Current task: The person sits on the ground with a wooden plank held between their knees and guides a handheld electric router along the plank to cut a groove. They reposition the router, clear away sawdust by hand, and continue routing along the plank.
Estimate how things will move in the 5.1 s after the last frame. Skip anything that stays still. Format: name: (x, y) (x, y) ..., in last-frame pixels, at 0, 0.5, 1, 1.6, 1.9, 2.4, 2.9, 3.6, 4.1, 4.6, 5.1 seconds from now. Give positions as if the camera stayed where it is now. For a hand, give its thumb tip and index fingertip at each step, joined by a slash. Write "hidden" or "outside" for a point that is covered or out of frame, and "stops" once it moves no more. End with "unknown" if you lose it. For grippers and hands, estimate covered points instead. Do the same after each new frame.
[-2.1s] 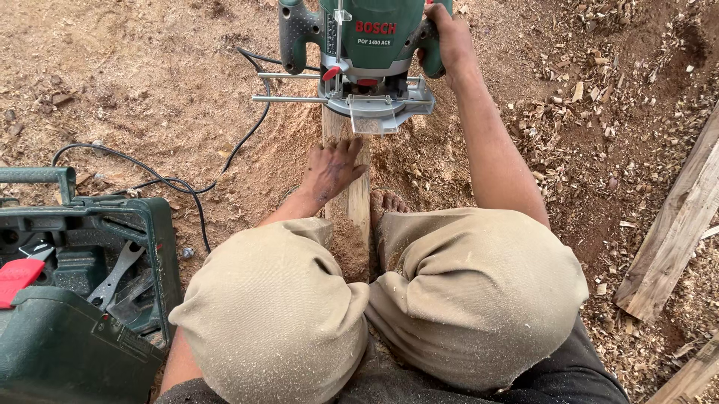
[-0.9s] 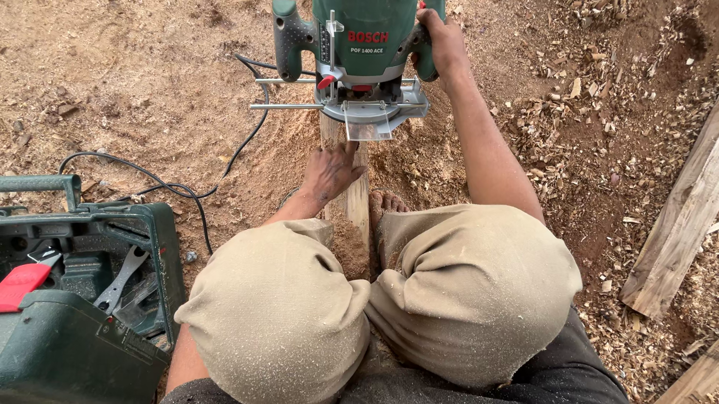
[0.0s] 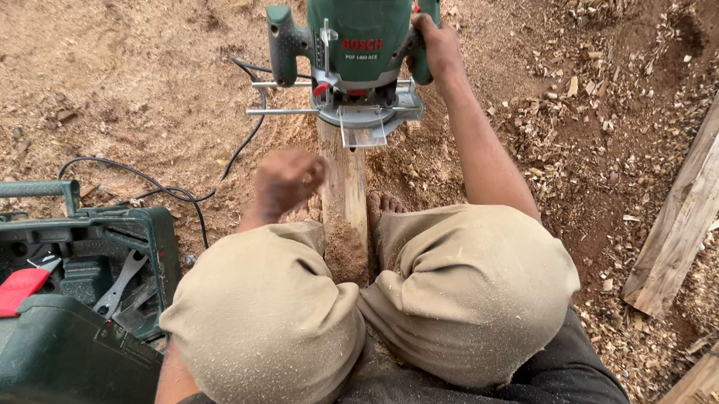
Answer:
green Bosch router: (358, 58) (362, 58) (365, 93) (364, 106) (366, 109) (365, 93) (366, 106) (367, 114) (367, 116) (369, 121) (371, 127)
left hand: (324, 158)/(317, 158) (298, 38)/(299, 44) (310, 84)/(302, 89) (311, 100)/(303, 104) (311, 103)/(305, 111) (307, 81)/(306, 93) (308, 93)/(305, 105) (309, 102)/(307, 114) (310, 103)/(307, 116) (311, 111)/(306, 121) (315, 119)/(305, 121)
right hand: (419, 17)/(416, 33) (423, 28)/(420, 35) (423, 64)/(432, 51) (422, 80)/(427, 68) (422, 81)/(425, 77) (426, 60)/(428, 66) (422, 73)/(426, 72) (424, 82)/(425, 81) (426, 83)/(426, 82) (427, 90)/(428, 85) (427, 97)/(429, 91)

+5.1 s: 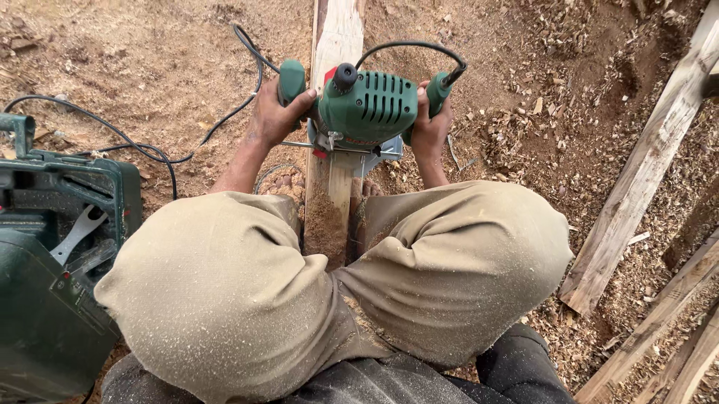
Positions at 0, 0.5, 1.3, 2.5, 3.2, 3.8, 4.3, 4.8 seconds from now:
green Bosch router: (365, 112) (362, 123) (362, 120) (373, 104) (382, 67) (382, 86) (370, 121) (366, 122)
left hand: (314, 94)/(301, 96) (313, 107)/(299, 101) (312, 102)/(299, 99) (317, 86)/(309, 69) (322, 55)/(319, 62) (321, 76)/(313, 61) (316, 106)/(306, 98) (314, 107)/(305, 98)
right hand: (422, 92)/(422, 88) (420, 106)/(423, 95) (421, 102)/(425, 90) (422, 81)/(429, 71) (419, 48)/(429, 36) (423, 68)/(434, 52) (421, 95)/(430, 85) (420, 104)/(430, 87)

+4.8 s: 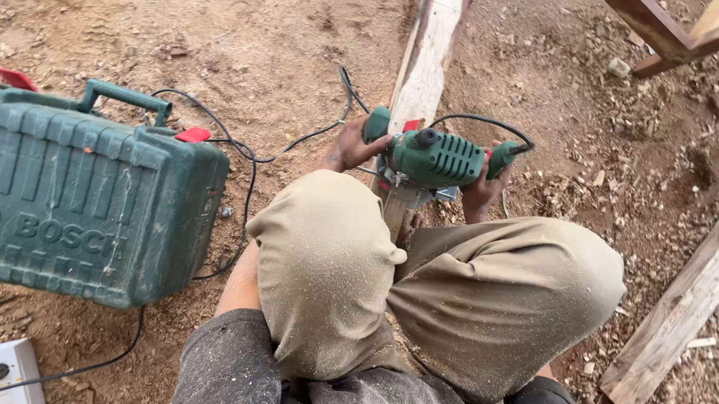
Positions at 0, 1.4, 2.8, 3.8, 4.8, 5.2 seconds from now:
green Bosch router: (434, 160) (448, 88) (449, 66) stops
left hand: (391, 139)/(383, 131) (408, 59)/(381, 59) (390, 54)/(368, 74) stops
right hand: (487, 154)/(500, 140) (503, 74)/(504, 77) (437, 173)/(436, 167) (393, 185)/(407, 168) (389, 196)/(408, 171) (387, 198)/(406, 170)

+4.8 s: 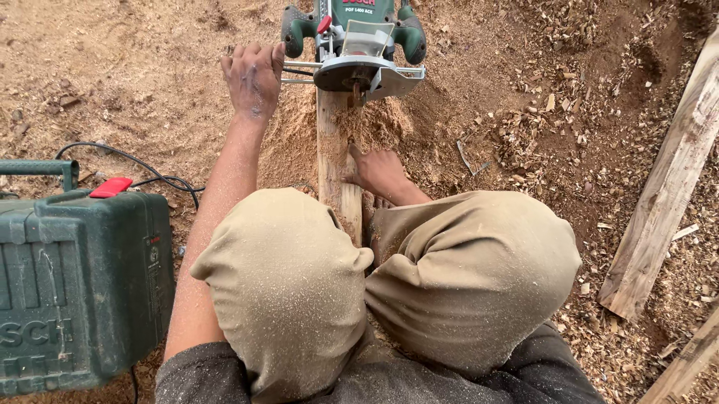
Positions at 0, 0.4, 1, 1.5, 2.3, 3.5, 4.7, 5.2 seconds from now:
left hand: (287, 39)/(275, 62) (287, 41)/(274, 65) (286, 40)/(273, 66) (287, 40)/(274, 65) (287, 43)/(274, 68) (288, 81)/(260, 89) stops
right hand: (342, 182)/(356, 151) (342, 185)/(354, 150) (346, 173)/(354, 147) (352, 155)/(357, 151) (392, 151)/(405, 147) (383, 134)/(386, 134) (349, 123)/(347, 122) (346, 124)/(342, 124)

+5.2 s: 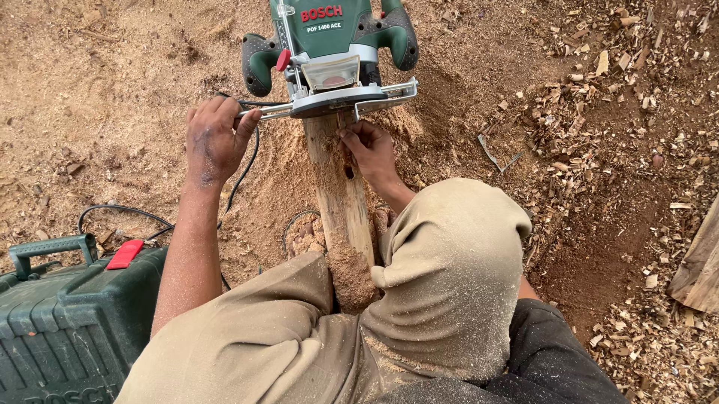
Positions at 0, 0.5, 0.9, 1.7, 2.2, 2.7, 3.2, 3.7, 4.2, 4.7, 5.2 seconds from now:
right hand: (344, 134)/(340, 135) (346, 138)/(344, 136) (347, 131)/(347, 132) (352, 128)/(339, 129) (344, 127)/(347, 133) (352, 129)/(347, 127) (353, 125)/(348, 129) (356, 137)/(352, 133) (353, 124)/(354, 120) (353, 123)/(365, 124) (409, 145)/(414, 151)

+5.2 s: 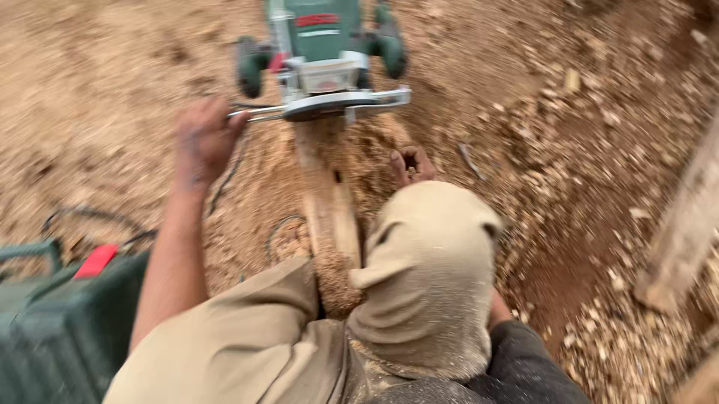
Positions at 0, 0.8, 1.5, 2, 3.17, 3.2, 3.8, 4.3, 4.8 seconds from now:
green Bosch router: (321, 47) (287, 34) (285, 35) (315, 46) (318, 58) (318, 59) stops
thin grey metal strip: (470, 160) (470, 160) (416, 158) (367, 155) (348, 147) (348, 148) hidden hidden hidden
left hand: (248, 117)/(225, 123) (209, 115)/(189, 122) (217, 107)/(199, 115) (244, 110)/(221, 118) (250, 126)/(225, 134) (250, 127)/(224, 135) (250, 136)/(222, 146) stops
right hand: (395, 153)/(400, 159) (491, 184)/(504, 178) (462, 157)/(467, 156) (376, 169)/(366, 151) (354, 156)/(355, 146) (353, 155)/(355, 146) (345, 161)/(347, 158) (341, 165)/(338, 151) (342, 162)/(338, 148)

